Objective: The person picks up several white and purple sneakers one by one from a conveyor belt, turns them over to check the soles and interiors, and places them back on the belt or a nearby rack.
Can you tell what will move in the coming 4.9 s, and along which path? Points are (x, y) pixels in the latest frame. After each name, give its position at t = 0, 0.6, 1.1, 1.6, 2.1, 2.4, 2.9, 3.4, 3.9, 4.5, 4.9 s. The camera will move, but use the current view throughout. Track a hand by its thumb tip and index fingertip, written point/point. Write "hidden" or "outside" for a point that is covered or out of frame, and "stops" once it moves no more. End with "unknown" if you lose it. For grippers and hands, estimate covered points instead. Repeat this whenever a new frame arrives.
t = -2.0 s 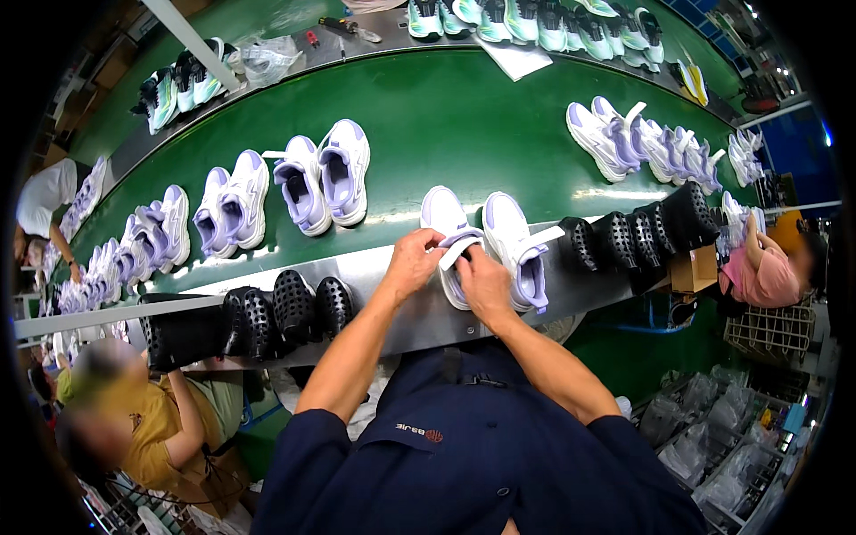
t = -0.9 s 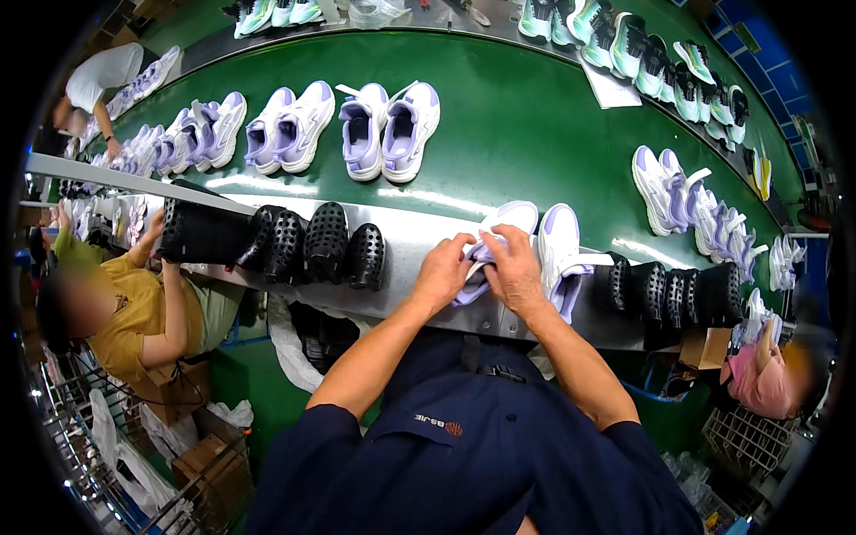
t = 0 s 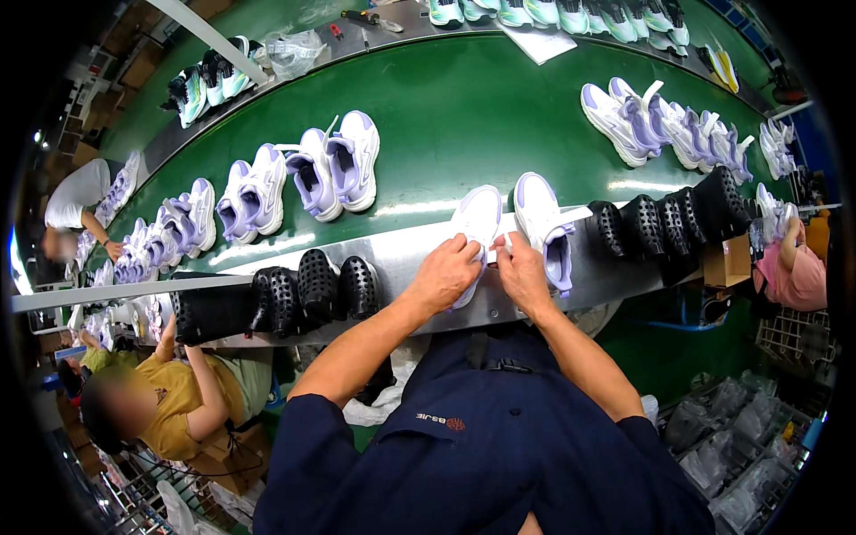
white and purple sneaker: (473, 234) (481, 246) (474, 259) (476, 280) (473, 244) stops
white and purple sneaker: (542, 227) (542, 227) (542, 227) (542, 227) (542, 227) (542, 227) (565, 232) (568, 236) (554, 228) (547, 237) (547, 243)
left hand: (467, 277)/(475, 266) (426, 293)/(423, 247) (423, 270)/(457, 225) (443, 278)/(478, 231) (452, 292)/(438, 273) (466, 274)/(468, 265) (538, 270)/(533, 258) (529, 255)/(522, 247) (535, 249)/(521, 260) (534, 259)/(519, 268) (523, 260)/(516, 272)
right hand: (501, 250)/(500, 243) (499, 291)/(501, 279) (499, 291)/(504, 289) (491, 290)/(507, 286) (491, 275)/(506, 270) (480, 277)/(492, 274) (570, 257)/(580, 254) (541, 265)/(546, 245) (534, 272)/(537, 278) (559, 257)/(555, 273) (552, 238)/(558, 251)

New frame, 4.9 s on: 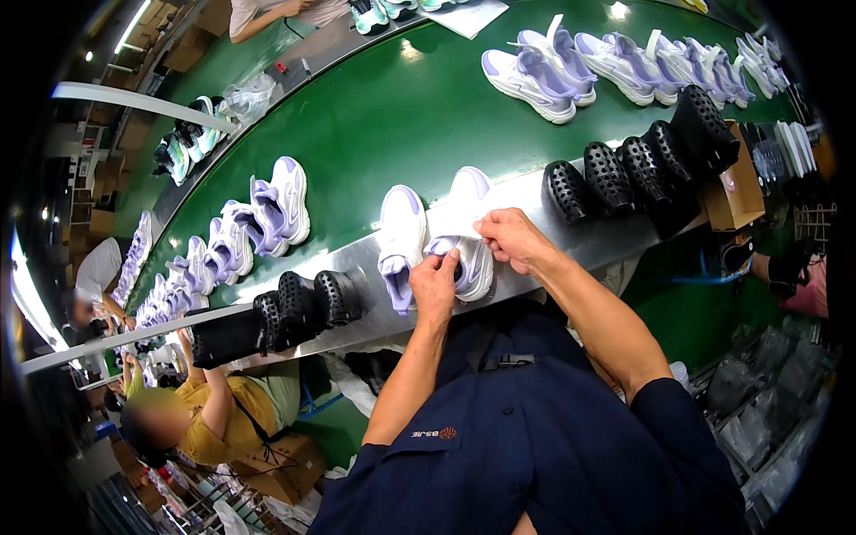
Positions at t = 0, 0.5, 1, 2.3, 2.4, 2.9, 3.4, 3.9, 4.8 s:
white and purple sneaker: (401, 243) (401, 243) (401, 243) (328, 182) (312, 195) stops
white and purple sneaker: (464, 230) (464, 224) (463, 220) (335, 173) stops
white and purple sneaker: (527, 87) (527, 87) (527, 87) (515, 99) (512, 101) (452, 241) (423, 244) stops
white and purple sneaker: (555, 66) (555, 66) (555, 66) (532, 66) (535, 68) (475, 198) (471, 223) (471, 223) (496, 201)
black perforated shoe insert: hidden hidden hidden hidden hidden hidden (667, 209) (550, 230) (510, 216)
left hand: (453, 251)/(453, 263) (455, 252)/(455, 259) (461, 254)/(463, 248) (356, 229)/(344, 202) (359, 241)/(348, 220) (439, 208)/(408, 155) (461, 215)/(452, 211) (466, 206)/(455, 208) (503, 232)/(477, 200)
right hand: (473, 223)/(483, 235) (473, 249)/(478, 259) (476, 253)/(484, 239) (558, 106)/(569, 90) (545, 108)/(558, 96) (479, 241)/(486, 232) (671, 188)/(696, 190) (566, 262)/(598, 261) (514, 230)/(532, 226)

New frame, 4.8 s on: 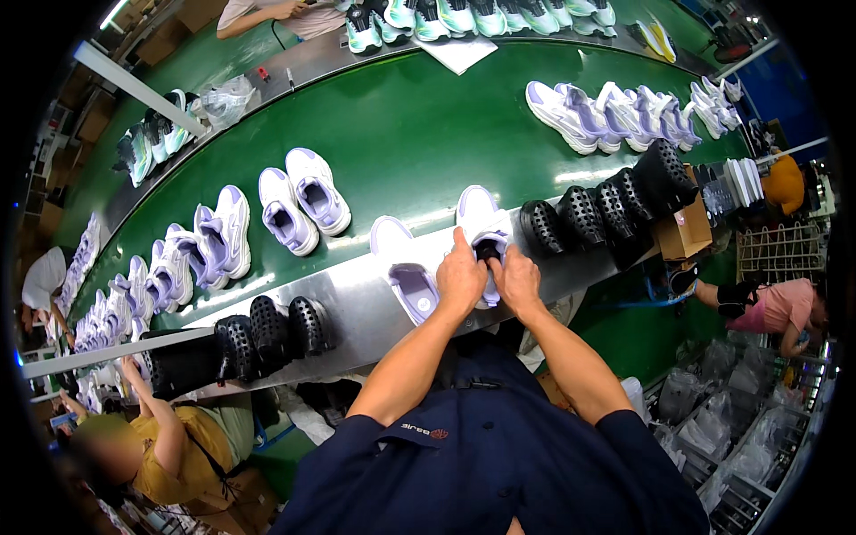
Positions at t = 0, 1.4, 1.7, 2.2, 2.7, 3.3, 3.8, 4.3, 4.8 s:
white and purple sneaker: (405, 267) (412, 256) (414, 241) (414, 241) (414, 258) (411, 257) (413, 252) (417, 253) (410, 252)
white and purple sneaker: (483, 234) (467, 245) (467, 245) (467, 245) (467, 245) (467, 245) (467, 245) (464, 249) (451, 246)
black perforated shoe insert: (488, 250) hidden hidden (470, 268) hidden hidden hidden (469, 261) (455, 267)
black perforated shoe insert: hidden (214, 350) (385, 304) (442, 324) (437, 272) (423, 270) (422, 268) (423, 272) (415, 276)
left hand: (481, 265)/(457, 233) (239, 381)/(213, 382) (381, 324)/(346, 297) (426, 285)/(421, 278) (429, 257)/(423, 251) (420, 266)/(404, 241) (416, 286)/(402, 250) (449, 317)/(450, 296) (451, 317)/(452, 298)
right hand: (491, 264)/(508, 260) (402, 320)/(410, 302) (400, 327)/(392, 299) (456, 350)/(477, 328) (449, 290)/(465, 281) (436, 280)/(446, 263) (436, 263)/(448, 254) (484, 277)/(489, 259) (468, 279)/(479, 267)

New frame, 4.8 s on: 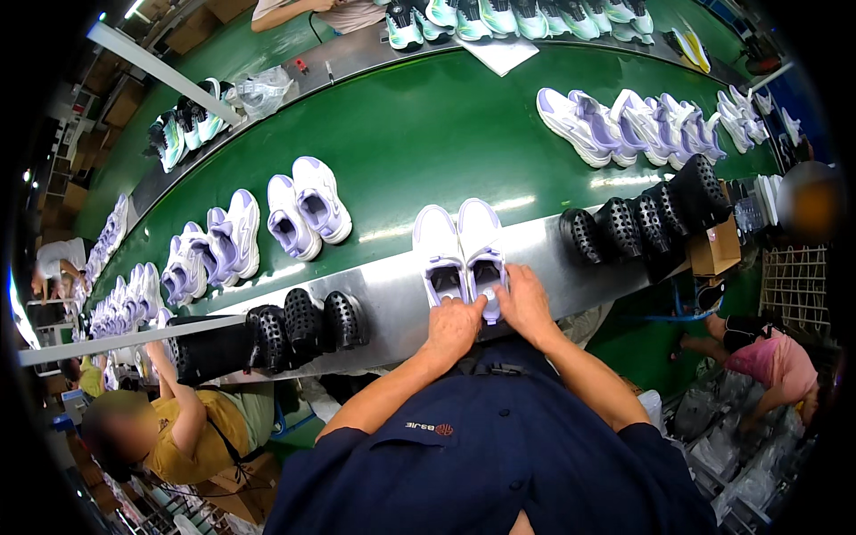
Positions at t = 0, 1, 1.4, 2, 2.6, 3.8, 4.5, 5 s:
white and purple sneaker: (440, 255) (439, 256) (361, 186) (329, 191) stops
white and purple sneaker: (483, 251) (481, 255) (403, 183) (369, 177) stops
white and purple sneaker: (572, 127) (572, 127) (569, 127) (491, 174) (465, 258) (455, 266) stops
white and purple sneaker: (602, 127) (602, 127) (598, 120) (533, 170) (504, 259) (529, 255) (528, 245) (509, 249)
black perforated shoe insert: (486, 273) (479, 264) (396, 181) (361, 176) stops
black perforated shoe insert: (444, 280) (437, 269) (359, 192) (321, 192) stops
black perforated shoe insert: hidden hidden hidden hidden (670, 256) (543, 272) (530, 261) (524, 259)
left hand: (477, 322)/(479, 303) (459, 314)/(464, 307) (390, 224)/(392, 211) (447, 232)/(429, 195) (476, 271)/(460, 251) (519, 288)/(510, 235) (523, 281)/(501, 262) (448, 294)/(440, 278)
right hand: (498, 286)/(509, 275) (480, 268)/(505, 259) (599, 144)/(620, 146) (515, 206)/(522, 198) (677, 239)/(695, 242) (552, 282)/(561, 261) (530, 264)/(541, 263) (528, 275)/(545, 262)

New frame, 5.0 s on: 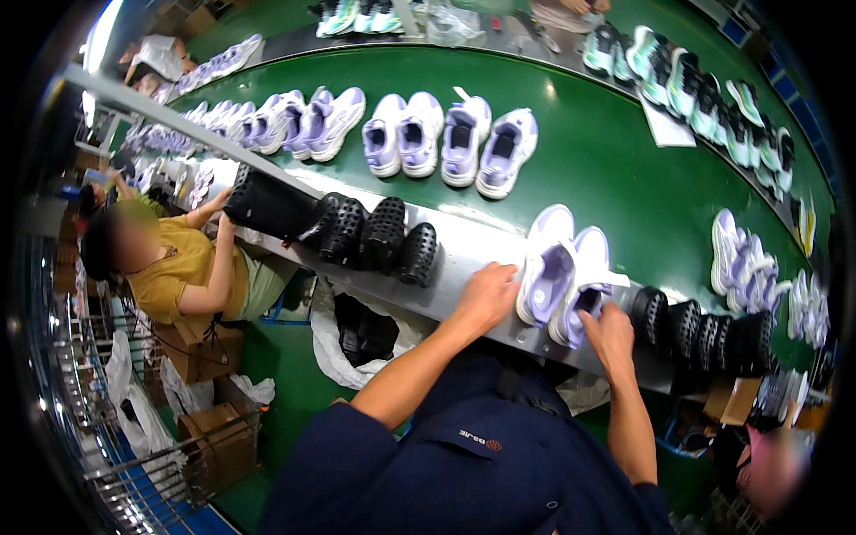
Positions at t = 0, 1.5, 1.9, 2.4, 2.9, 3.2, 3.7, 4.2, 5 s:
white and purple sneaker: (546, 263) (546, 263) (553, 257) (534, 262) (537, 256) (532, 261) (540, 263) (537, 267) (536, 284)
black perforated shoe insert: hidden (551, 325) (563, 284) (534, 285) (530, 280) (525, 280) (510, 296) hidden hidden
left hand: (513, 285)/(514, 267) (556, 285)/(551, 273) (549, 269)/(553, 259) (527, 271)/(531, 262) (515, 275)/(523, 256) (515, 282)/(511, 261) (505, 278)/(509, 261) (519, 299)/(527, 293) (479, 293)/(506, 260)
right hand: (583, 317)/(602, 315) (546, 349)/(572, 347) (563, 302)/(574, 300) (538, 293)/(557, 291) (526, 294)/(544, 295) (527, 292)/(550, 282) (518, 291)/(518, 269) (565, 271)/(555, 270) (548, 311)/(551, 305)

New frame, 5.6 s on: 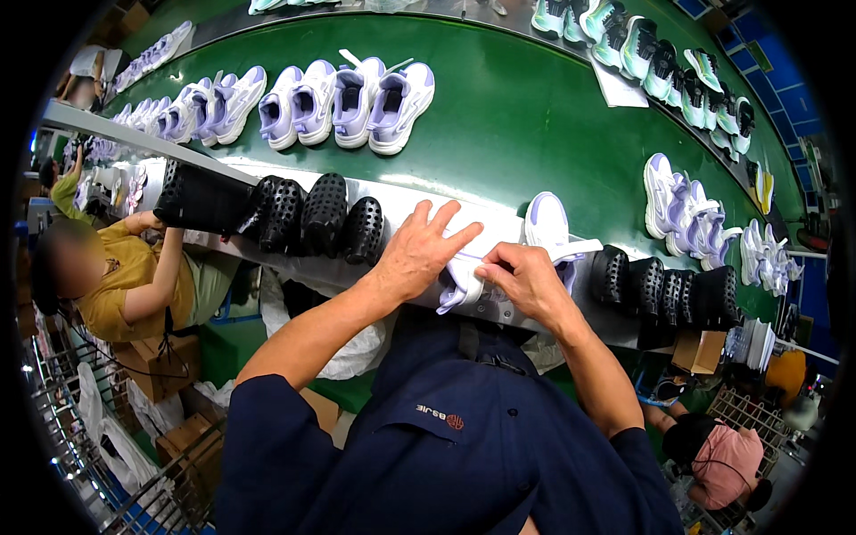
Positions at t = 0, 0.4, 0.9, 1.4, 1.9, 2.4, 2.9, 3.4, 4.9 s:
white and purple sneaker: (468, 257) (466, 265) (462, 217) (442, 218) stops
white and purple sneaker: (550, 231) (550, 231) (550, 231) (550, 231) (564, 261) (573, 260) (561, 250) (565, 270) (558, 247)
left hand: (437, 248)/(481, 225) (428, 261)/(453, 222) (446, 242)/(447, 229) (443, 264)/(439, 249) (513, 258)/(510, 251) (534, 287)/(517, 281) (516, 270)/(503, 270) (514, 264)/(502, 268) (508, 274)/(516, 260)
right hand: (483, 270)/(489, 271) (468, 266)/(487, 262) (455, 261)/(473, 264) (499, 273)/(507, 278) (537, 270)/(553, 247) (521, 285)/(530, 291) (505, 277)/(505, 282) (552, 239)/(543, 254) (515, 274)/(527, 274)

